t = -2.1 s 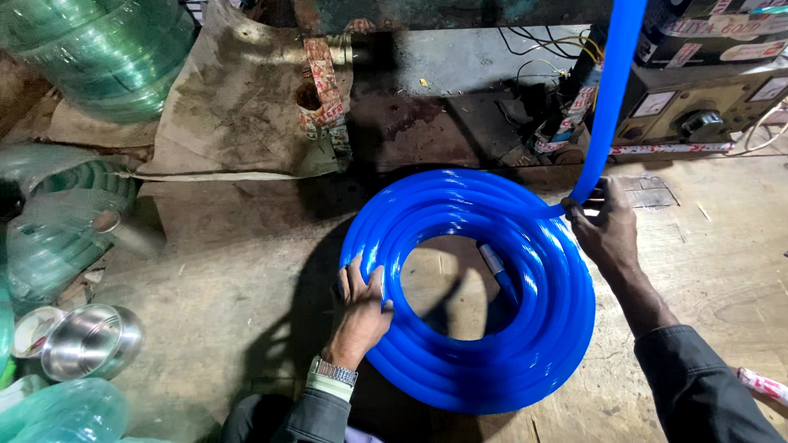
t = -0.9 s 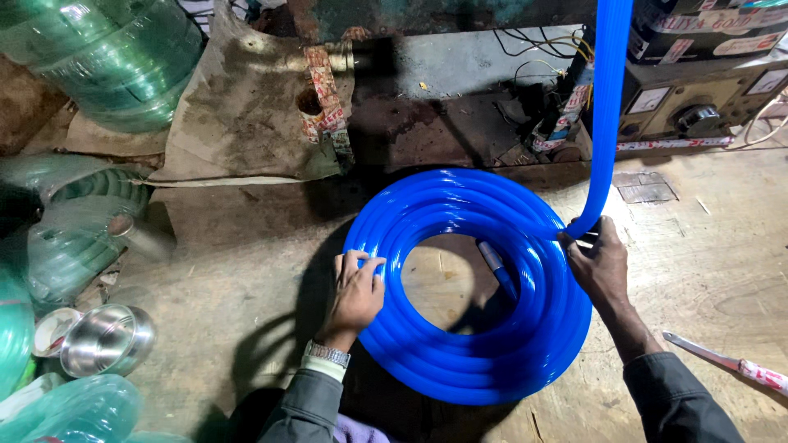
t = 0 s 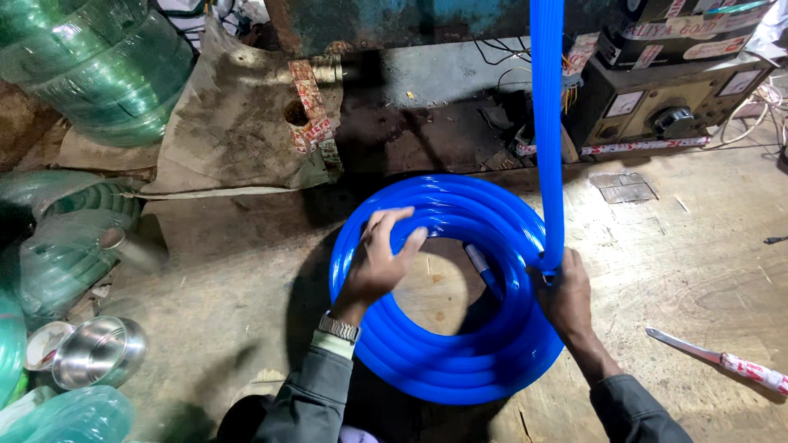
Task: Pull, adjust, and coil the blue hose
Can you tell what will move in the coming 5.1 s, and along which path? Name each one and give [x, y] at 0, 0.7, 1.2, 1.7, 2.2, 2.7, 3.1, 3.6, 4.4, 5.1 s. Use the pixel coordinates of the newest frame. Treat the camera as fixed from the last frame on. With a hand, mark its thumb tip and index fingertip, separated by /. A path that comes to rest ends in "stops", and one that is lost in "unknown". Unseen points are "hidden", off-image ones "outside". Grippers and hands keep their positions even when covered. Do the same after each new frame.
blue hose: [449, 221] [438, 220] [435, 218] [433, 219] [432, 217] [436, 218] stops
left hand: [423, 234]/[411, 211] [555, 242]/[561, 220] [516, 275]/[537, 283] [523, 289]/[523, 286] [477, 283]/[484, 288] [444, 295]/[416, 265] [438, 292]/[440, 286] [432, 296]/[435, 293] [387, 251]/[357, 276] [380, 257]/[384, 260]
right hand: [530, 269]/[547, 256] [544, 281]/[545, 270] [542, 257]/[539, 251] [534, 262]/[535, 270] [523, 252]/[536, 247] [517, 263]/[533, 252] [518, 263]/[528, 245] [494, 309]/[491, 295] [491, 340]/[481, 321] [492, 340]/[478, 323]

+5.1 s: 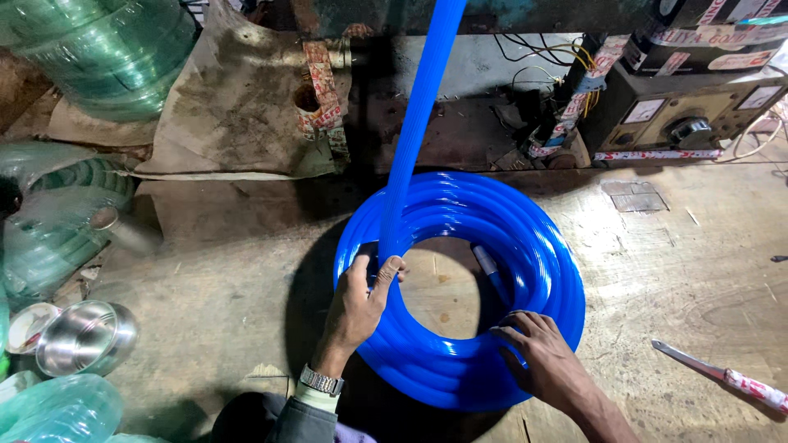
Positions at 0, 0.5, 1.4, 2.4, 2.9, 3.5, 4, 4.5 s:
left hand: [398, 261]/[400, 264] [394, 259]/[400, 269] [385, 260]/[392, 261] [380, 265]/[372, 260] [381, 267]/[366, 250] [379, 269]/[364, 252] [378, 271]/[377, 246] [375, 242]/[373, 226]
right hand: [503, 351]/[488, 332] [514, 359]/[505, 343] [479, 363]/[475, 350] [504, 350]/[503, 350] [429, 356]/[432, 332] [429, 356]/[431, 335] [429, 356]/[432, 336] [417, 344]/[420, 326]

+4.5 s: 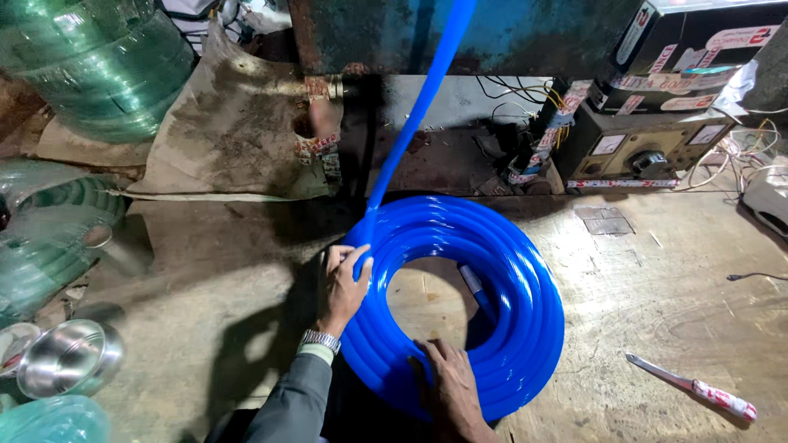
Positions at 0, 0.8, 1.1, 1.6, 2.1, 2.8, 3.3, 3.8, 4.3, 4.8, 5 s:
left hand: [370, 260]/[367, 245] [378, 257]/[387, 243] [380, 259]/[387, 249] [381, 258]/[390, 247] [381, 259]/[390, 250] [378, 258]/[390, 247] [380, 257]/[390, 248] [377, 278]/[385, 262] [377, 302]/[375, 274] [380, 313]/[374, 283] [385, 313]/[377, 285]
right hand: [410, 359]/[413, 341] [402, 317]/[404, 307] [480, 138]/[512, 109] [478, 80]/[522, 25] [501, 112]/[499, 111] [538, 187]/[550, 180] [529, 213]/[544, 206] [519, 232]/[538, 231] [520, 241]/[538, 244] [522, 256]/[536, 255] [534, 251]/[548, 240]

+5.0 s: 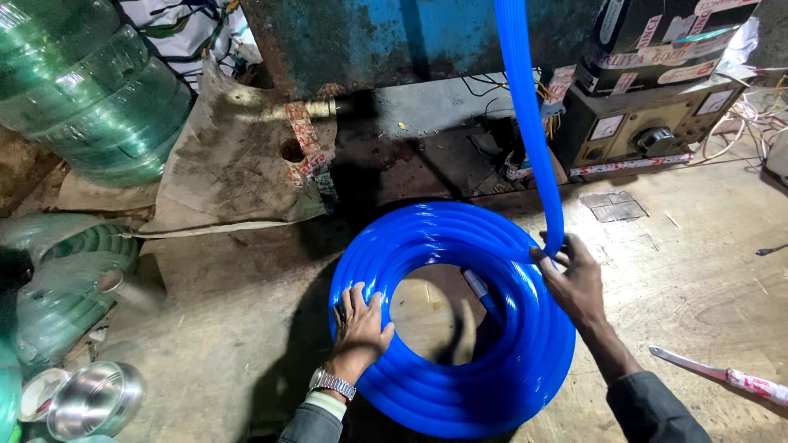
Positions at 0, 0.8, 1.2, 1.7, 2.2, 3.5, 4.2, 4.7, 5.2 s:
left hand: [387, 326]/[377, 298] [552, 231]/[497, 169] [523, 260]/[518, 232] [427, 293]/[452, 298] [478, 306]/[478, 325] [445, 325]/[451, 325] [436, 332]/[435, 312] [401, 273]/[385, 252] [379, 267]/[376, 255]
right hand: [529, 248]/[544, 235] [527, 294]/[542, 274] [527, 306]/[534, 274] [519, 290]/[523, 296] [511, 288]/[522, 283] [511, 301]/[516, 282] [480, 373]/[470, 350] stops

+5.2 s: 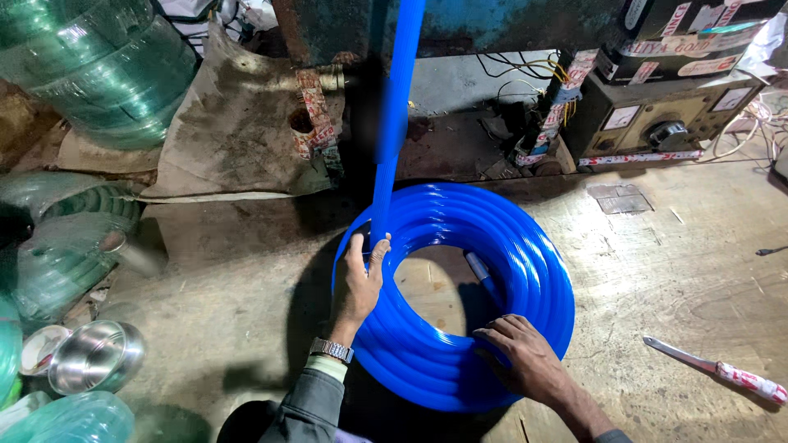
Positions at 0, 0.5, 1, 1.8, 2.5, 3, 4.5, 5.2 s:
left hand: [386, 242]/[382, 230] [388, 252]/[388, 254] [383, 249]/[383, 253] [382, 250]/[381, 247] [393, 244]/[368, 208] [388, 249]/[380, 215] [398, 254]/[391, 236] [396, 258]/[402, 246]
right hand: [475, 352]/[472, 334] [506, 320]/[510, 325] [472, 351]/[467, 338] [463, 325]/[472, 341] [415, 329]/[416, 322] [433, 348]/[449, 345] [484, 108]/[493, 94] [519, 150]/[545, 131]

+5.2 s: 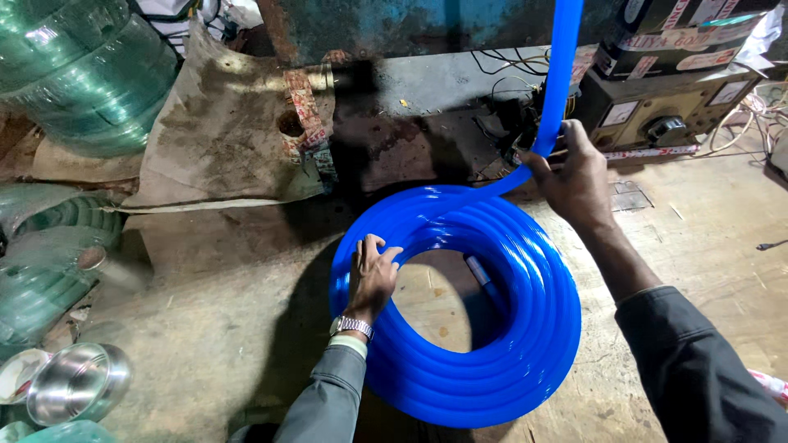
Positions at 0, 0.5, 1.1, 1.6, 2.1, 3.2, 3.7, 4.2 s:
left hand: [394, 267]/[399, 255] [395, 259]/[404, 250] [394, 257]/[402, 249] [427, 328]/[408, 342] [421, 330]/[408, 339] [441, 357]/[433, 361] [402, 250]/[397, 252] [566, 142]/[551, 93]
right hand: [522, 154]/[549, 133] [552, 178]/[579, 163] [533, 217]/[561, 205] [535, 229]/[559, 231] [535, 240]/[558, 242] [541, 275]/[561, 270] [538, 288]/[558, 280] [529, 303]/[547, 291]

